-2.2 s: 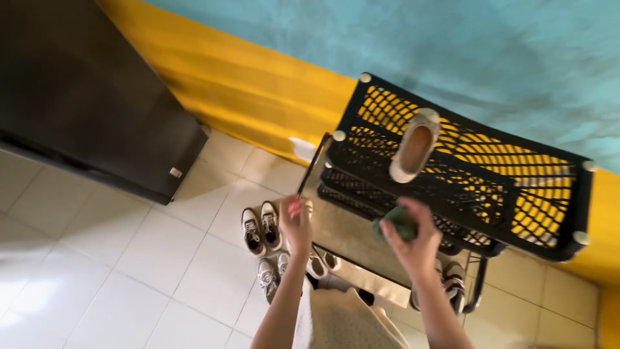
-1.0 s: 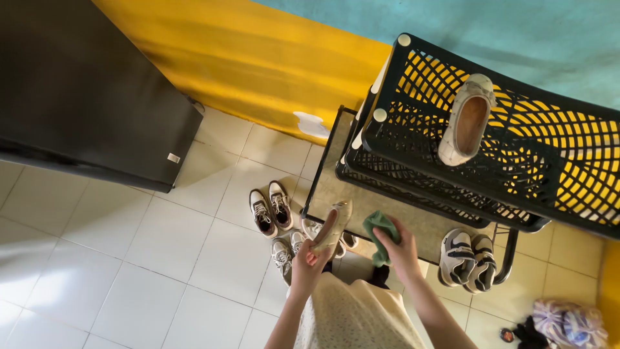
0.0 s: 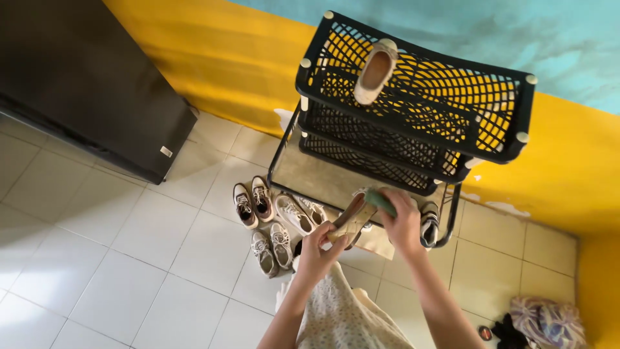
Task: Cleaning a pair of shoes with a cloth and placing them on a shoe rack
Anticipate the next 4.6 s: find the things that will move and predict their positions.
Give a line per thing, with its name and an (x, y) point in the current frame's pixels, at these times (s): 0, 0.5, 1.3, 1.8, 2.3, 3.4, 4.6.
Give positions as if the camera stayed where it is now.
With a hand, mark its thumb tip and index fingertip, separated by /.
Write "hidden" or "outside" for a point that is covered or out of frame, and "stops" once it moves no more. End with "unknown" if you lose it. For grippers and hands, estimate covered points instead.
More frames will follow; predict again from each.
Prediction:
cream quilted ballet flat: (353, 216) (374, 236) (399, 255) (410, 254) (379, 246) (349, 243) (353, 270)
green cloth: (381, 202) (389, 241) (399, 281) (397, 290) (379, 266) (355, 268) (386, 261)
left hand: (345, 241)/(338, 239) (364, 269)/(357, 272) (388, 292)/(379, 300) (389, 293)/(382, 299) (361, 285)/(352, 290) (334, 281)/(327, 285) (342, 300)/(333, 302)
right hand: (376, 211)/(373, 195) (397, 247)/(391, 231) (406, 279)/(404, 266) (407, 290)/(402, 278) (382, 271)/(383, 259) (364, 267)/(359, 254) (388, 263)/(384, 251)

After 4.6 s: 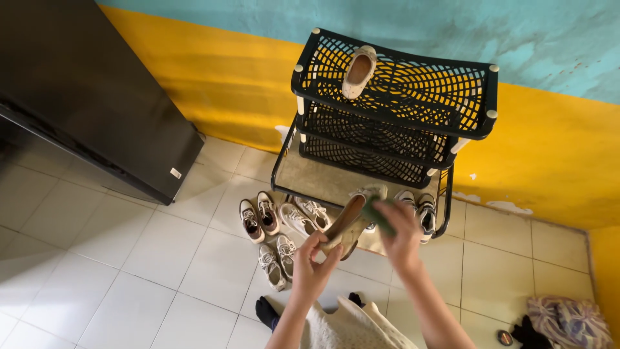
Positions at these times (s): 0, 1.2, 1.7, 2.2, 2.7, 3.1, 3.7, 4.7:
cream quilted ballet flat: (349, 222) (416, 169) (413, 129) (400, 94) (407, 94) (411, 101) (424, 99) (420, 100)
green cloth: (378, 215) (444, 172) (456, 115) (438, 100) (453, 86) (436, 90) (439, 90) (437, 82)
left hand: (340, 248)/(333, 252) (402, 203)/(393, 207) (397, 155)/(388, 161) (384, 123)/(370, 124) (384, 118)/(368, 118) (395, 125)/(381, 124) (412, 127)/(406, 121) (406, 123)/(400, 119)
right hand: (381, 219)/(375, 204) (442, 177)/(442, 163) (457, 123)/(455, 105) (440, 100)/(442, 84) (455, 93)/(452, 73) (444, 97)/(443, 77) (454, 95)/(447, 72) (441, 91)/(438, 70)

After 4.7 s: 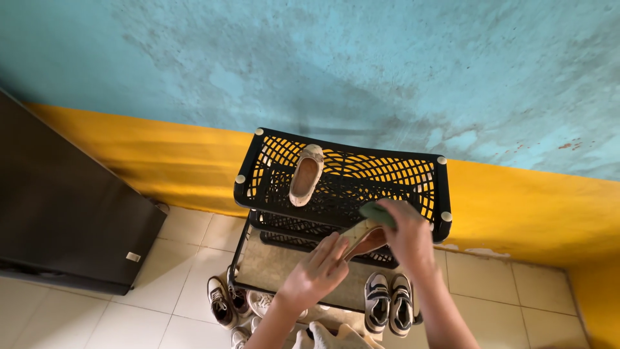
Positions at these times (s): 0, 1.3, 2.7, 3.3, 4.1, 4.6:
cream quilted ballet flat: (361, 238) (369, 223) (362, 223) (356, 225) (366, 228) (370, 218)
green cloth: (378, 213) (364, 245) (396, 208) (412, 238) (393, 214) (399, 240)
left hand: (349, 266)/(341, 264) (341, 250)/(344, 253) (337, 253)/(338, 253) (335, 242)/(330, 246) (349, 254)/(340, 257) (344, 247)/(334, 255)
right hand: (384, 222)/(376, 203) (366, 249)/(363, 240) (393, 213)/(392, 204) (426, 221)/(418, 217) (393, 228)/(389, 216) (400, 246)/(401, 203)

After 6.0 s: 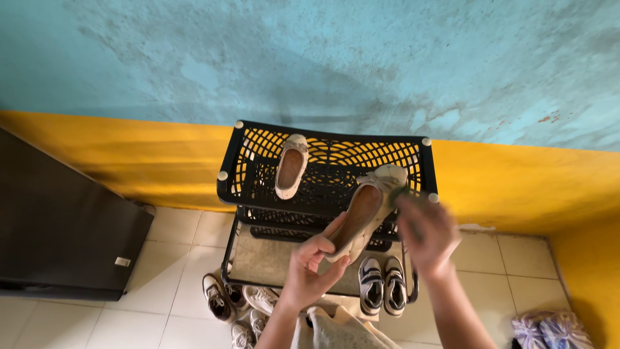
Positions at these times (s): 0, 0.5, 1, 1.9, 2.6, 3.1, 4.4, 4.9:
cream quilted ballet flat: (365, 213) (367, 214) (365, 213) (348, 206) (332, 187) (345, 201) (327, 212) (324, 212)
green cloth: (403, 204) (396, 211) (388, 213) (365, 216) (362, 239) (397, 230) (374, 219) (374, 220)
left hand: (348, 264)/(338, 261) (349, 261)/(339, 255) (347, 260)/(338, 258) (337, 245)/(335, 240) (327, 221)/(324, 220) (335, 211)/(335, 212) (362, 235)/(356, 230) (364, 238)/(359, 233)
right hand: (402, 216)/(397, 209) (397, 216)/(392, 207) (388, 223)/(387, 215) (365, 227)/(357, 217) (364, 248)/(357, 240) (399, 223)/(402, 213) (376, 226)/(372, 220) (376, 227)/(373, 218)

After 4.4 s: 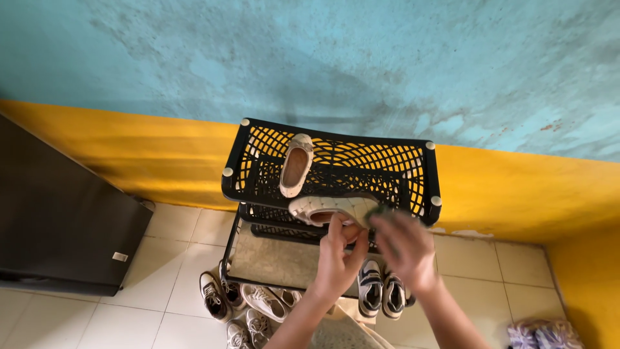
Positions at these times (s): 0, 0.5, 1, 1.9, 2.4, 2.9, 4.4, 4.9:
cream quilted ballet flat: (332, 210) (330, 210) (344, 199) (340, 213) (348, 210) (351, 212) (348, 211) (354, 213)
green cloth: (380, 219) (380, 219) (397, 216) (372, 220) (346, 218) (345, 220) (389, 204) (409, 199)
left hand: (367, 234)/(361, 229) (369, 238)/(364, 233) (348, 214)/(338, 197) (330, 219)/(321, 210) (328, 222)/(322, 212) (331, 223)/(323, 213) (330, 222)/(323, 220) (333, 236)/(325, 216)
right hand: (381, 226)/(378, 219) (381, 227)/(378, 218) (389, 215)/(386, 208) (364, 215)/(362, 207) (347, 224)/(344, 215) (346, 228)/(343, 220) (385, 201)/(382, 196) (402, 196)/(400, 188)

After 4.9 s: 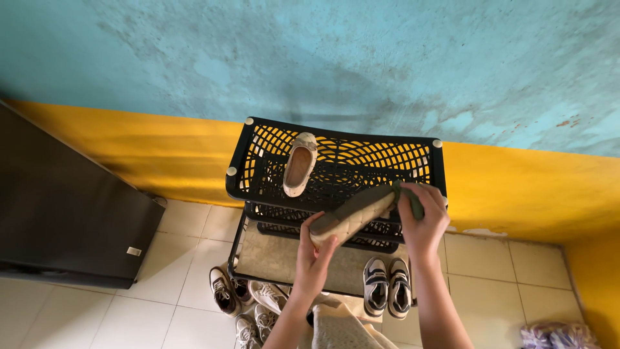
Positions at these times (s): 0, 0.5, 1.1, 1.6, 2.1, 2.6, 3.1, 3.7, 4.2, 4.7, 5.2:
cream quilted ballet flat: (354, 213) (353, 221) (338, 218) (335, 220) (335, 219) (332, 219) (334, 221) (334, 208) (323, 211) (311, 216) (303, 215)
green cloth: (411, 200) (412, 220) (358, 231) (384, 215) (378, 217) (371, 229) (381, 218) (399, 219) (395, 224) (389, 228) (379, 238)
left hand: (332, 237)/(325, 216) (327, 250)/(322, 223) (316, 256)/(304, 227) (326, 262)/(305, 234) (329, 261)/(307, 231) (324, 264)/(303, 231) (321, 262)/(303, 232) (301, 230)/(319, 222) (305, 241)/(311, 218) (316, 242)/(318, 219) (305, 234)/(308, 218)
right hand: (403, 196)/(401, 188) (404, 214)/(400, 207) (360, 242)/(354, 236) (379, 220)/(372, 213) (373, 221)/(368, 214) (362, 237)/(357, 231) (376, 224)/(371, 216) (405, 204)/(407, 197) (399, 209)/(400, 202) (393, 214)/(393, 206) (381, 233)/(381, 221)

